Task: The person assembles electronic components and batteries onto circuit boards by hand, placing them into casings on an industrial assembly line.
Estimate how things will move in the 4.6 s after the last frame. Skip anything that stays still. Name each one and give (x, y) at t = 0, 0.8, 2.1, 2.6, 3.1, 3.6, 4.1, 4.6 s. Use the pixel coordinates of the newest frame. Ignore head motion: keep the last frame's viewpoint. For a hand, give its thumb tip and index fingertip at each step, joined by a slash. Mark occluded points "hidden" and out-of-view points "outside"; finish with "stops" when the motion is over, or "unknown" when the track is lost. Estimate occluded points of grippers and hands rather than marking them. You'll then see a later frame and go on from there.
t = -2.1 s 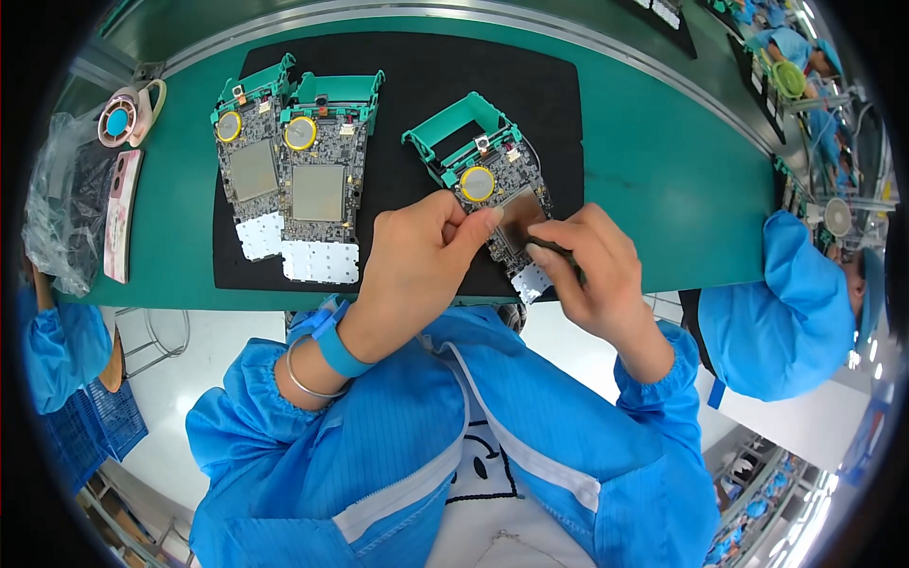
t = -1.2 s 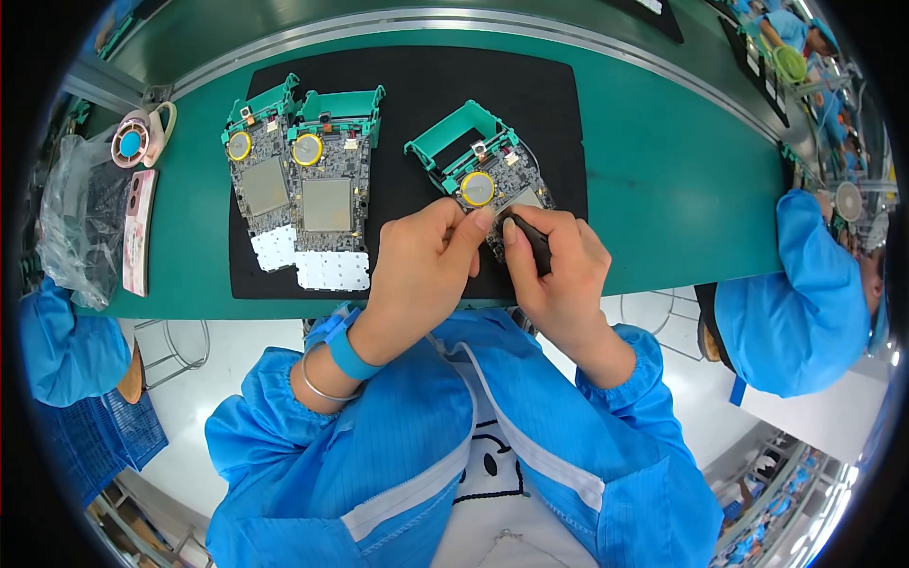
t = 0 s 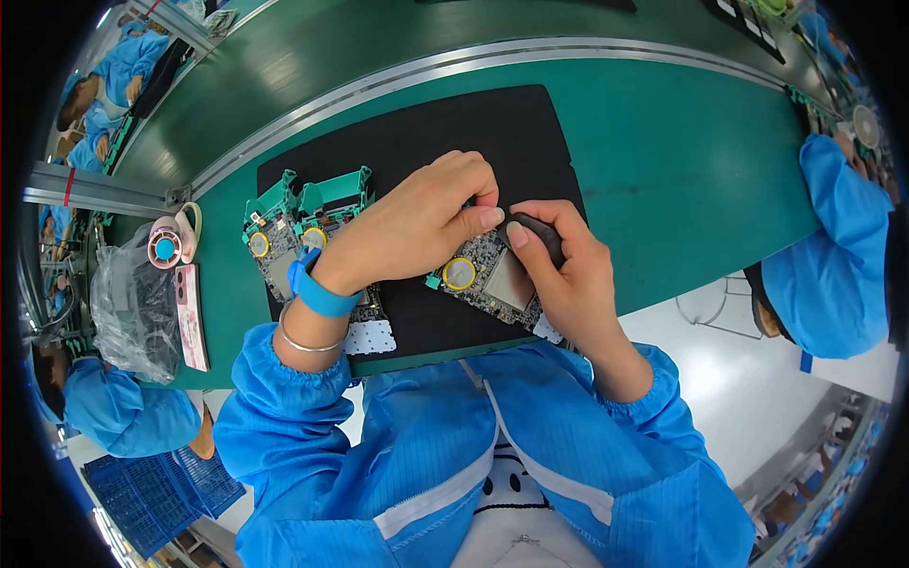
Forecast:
black pry tool: (540, 236) (532, 222) (511, 202) (616, 165) hidden hidden hidden hidden
circuit board with green casing: (483, 270) (498, 274) (480, 205) (276, 35) stops
circuit board with green casing: (276, 241) (276, 241) (295, 251) (160, 149) stops
black foam mat: (422, 220) (422, 220) (422, 220) (400, 208) (342, 154) (315, 109) (269, 61) (209, 110)
black foam mat: hidden hidden outside outside outside outside (564, 93) (487, 222)
left hand: (497, 218)/(476, 208) (490, 211)/(502, 188) (304, 290)/(263, 263) (361, 339)/(260, 269) (316, 266)/(231, 221) (296, 206)/(223, 182) (255, 119)/(222, 119) (353, 264)/(332, 236)
right hand: (516, 230)/(518, 212) (507, 218)/(513, 211) (498, 203)/(502, 194) (615, 147)/(601, 138) (535, 21)/outside outside (706, 171)/(713, 143) (650, 292)/(665, 255)

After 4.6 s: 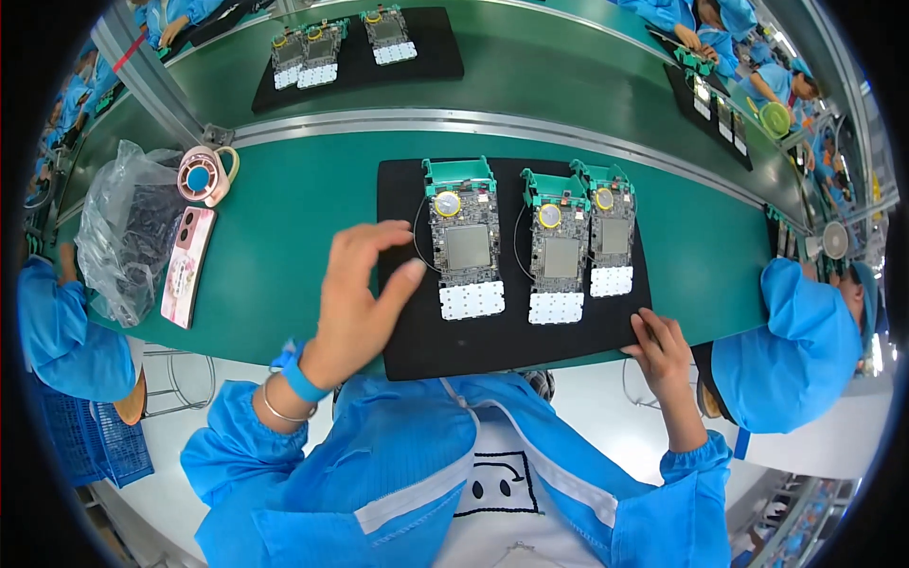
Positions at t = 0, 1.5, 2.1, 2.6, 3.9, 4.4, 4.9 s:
black pry tool: hidden (501, 319) (546, 304) (499, 236) (510, 314) (487, 302) (511, 279)
circuit board with green casing: (464, 237) (454, 265) (471, 282) (474, 286) (475, 308) (471, 287) (477, 301)
left hand: (412, 265)/(402, 235) (457, 312)/(442, 310) (420, 299)/(463, 231) (444, 291)/(467, 243) (434, 291)/(459, 280) (434, 305)/(461, 239) (445, 293)/(451, 255)
right hand: (629, 347)/(646, 320) (492, 321)/(492, 296) (505, 344)/(514, 294) (481, 268)/(480, 254) (485, 306)/(487, 286) (473, 329)/(471, 315) (470, 273)/(481, 272)

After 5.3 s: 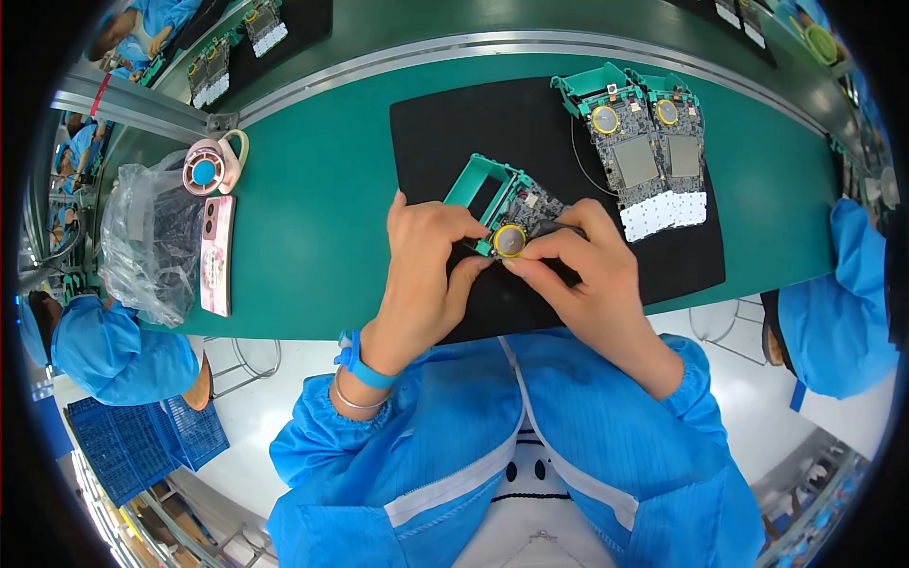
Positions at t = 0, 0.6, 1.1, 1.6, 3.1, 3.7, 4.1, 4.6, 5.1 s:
black pry tool: (557, 236) (559, 242) (567, 251) (575, 260) (566, 286) (553, 284) (543, 288) (570, 284) (568, 288)
left hand: (479, 267)/(480, 231) (497, 258)/(499, 281) (501, 263)/(499, 280) (504, 259)/(503, 279) (509, 261)/(510, 274) (510, 262)/(511, 272) (509, 261)/(510, 276) (509, 260)/(512, 275) (526, 261)/(518, 288)
right hand: (517, 271)/(532, 254) (526, 274)/(534, 263) (535, 266)/(538, 257) (530, 289)/(542, 274) (548, 281)/(555, 253) (531, 275)/(540, 253) (526, 272)/(532, 251) (549, 285)/(554, 275) (555, 284)/(563, 268)

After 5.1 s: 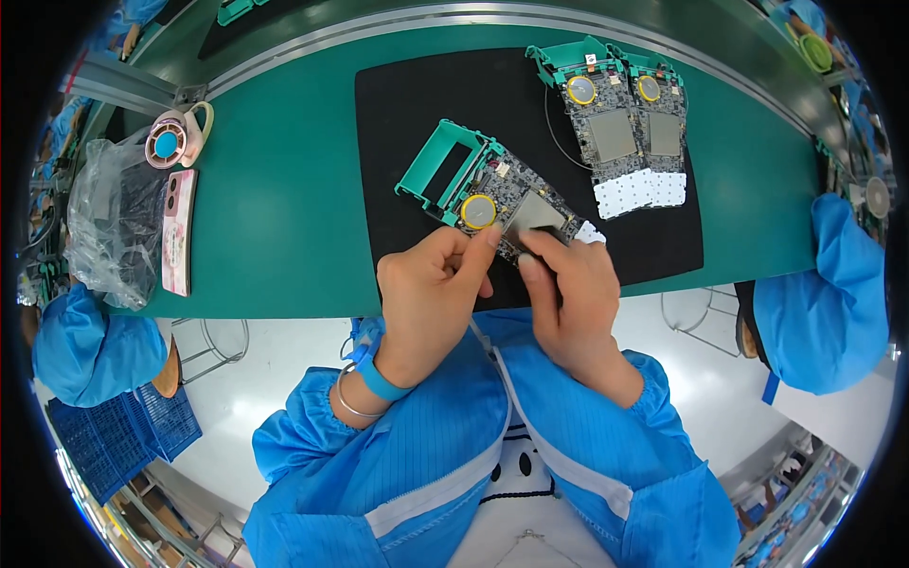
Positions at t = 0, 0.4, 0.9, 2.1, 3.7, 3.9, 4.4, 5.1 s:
black pry tool: (537, 264) (532, 264) (525, 264) hidden (536, 196) (537, 198) (542, 198) (544, 192)
circuit board with green casing: (504, 197) (502, 197) (502, 196) (464, 192) (474, 231) (473, 231) (471, 230) (485, 232)
left hand: (491, 234)/(483, 263) (492, 235)/(481, 262) (492, 233)/(481, 259) (474, 215)/(449, 232) (479, 184)/(471, 164) (480, 182)/(473, 163) (488, 181)/(487, 154) (490, 166)/(500, 151)
right hand: (523, 261)/(531, 243) (513, 259)/(520, 231) (518, 255)/(522, 227) (515, 275)/(506, 270) (513, 202)/(524, 183) (514, 205)/(525, 182) (516, 197)/(527, 179) (530, 185)/(530, 178)

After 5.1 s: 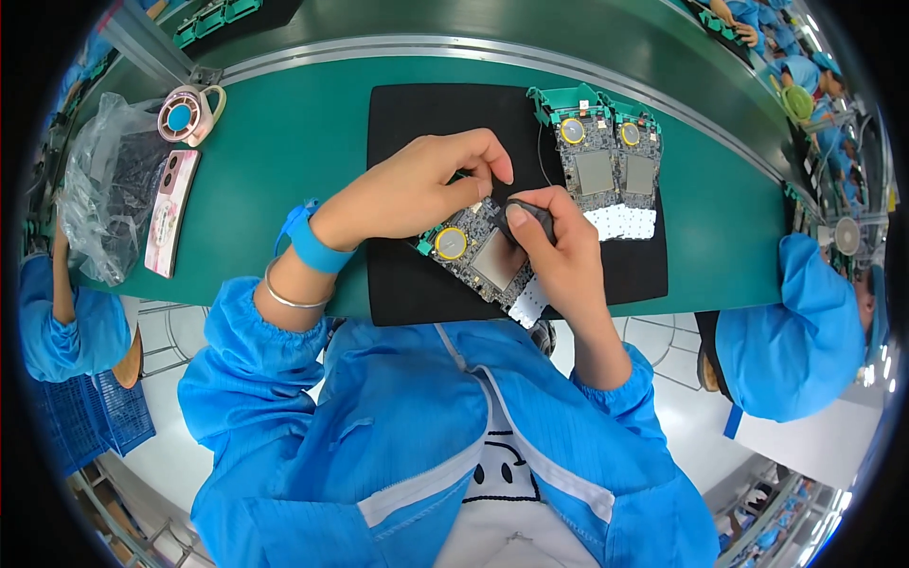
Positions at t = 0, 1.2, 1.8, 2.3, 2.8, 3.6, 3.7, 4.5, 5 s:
black pry tool: (530, 220) (621, 192) (629, 230) (565, 262) (563, 266) (612, 213) (582, 201) (573, 220) (571, 220)
circuit board with green casing: (477, 248) (383, 164) stops
circuit board with green casing: (588, 162) (588, 162) (520, 205) (524, 200) (523, 198) (567, 243) (574, 245) (577, 239) (583, 236)
circuit board with green casing: (638, 169) (617, 175) stops
left hand: (486, 191)/(496, 179) (527, 245)/(525, 192) (517, 260)/(513, 232) (512, 257)/(498, 251) (511, 254)/(496, 251) (496, 227)/(556, 172) (512, 226)/(564, 175) (519, 221)/(540, 188) (515, 222)/(539, 187)
right hand: (518, 212)/(517, 207) (626, 186)/(617, 180) (632, 226)/(634, 211) (552, 256)/(561, 241) (543, 254)/(555, 240) (573, 250)/(579, 214) (556, 223)/(565, 193) (569, 227)/(560, 195) (566, 227)/(558, 196)

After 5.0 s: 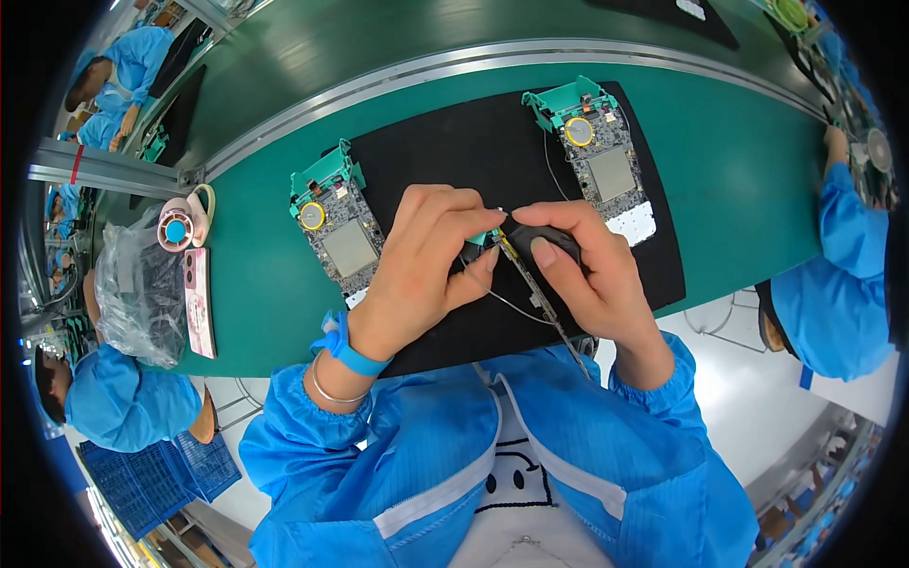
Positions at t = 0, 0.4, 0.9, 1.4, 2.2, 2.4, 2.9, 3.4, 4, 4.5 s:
black pry tool: (544, 241) (540, 247) (558, 265) (595, 278) (539, 221) (558, 240) (555, 262) (561, 251) (543, 295) (541, 302)
circuit board with green casing: (528, 281) (526, 283) (528, 281) (529, 285) (518, 287) (522, 244) (516, 245) stops
left hand: (489, 255)/(497, 216) (487, 254)/(497, 218) (483, 265)/(509, 242) (481, 272)/(504, 226) (482, 272)/(489, 222) (478, 286)/(488, 250) (499, 284)/(504, 309) (503, 285)/(509, 300) stops
right hand: (540, 251)/(523, 218) (533, 252)/(517, 215) (544, 263)/(544, 227) (559, 275)/(549, 248) (514, 251)/(530, 250) (519, 287)/(533, 272) (527, 298)/(533, 287) (533, 282)/(539, 276) (529, 296)/(528, 266) (525, 293)/(525, 268)

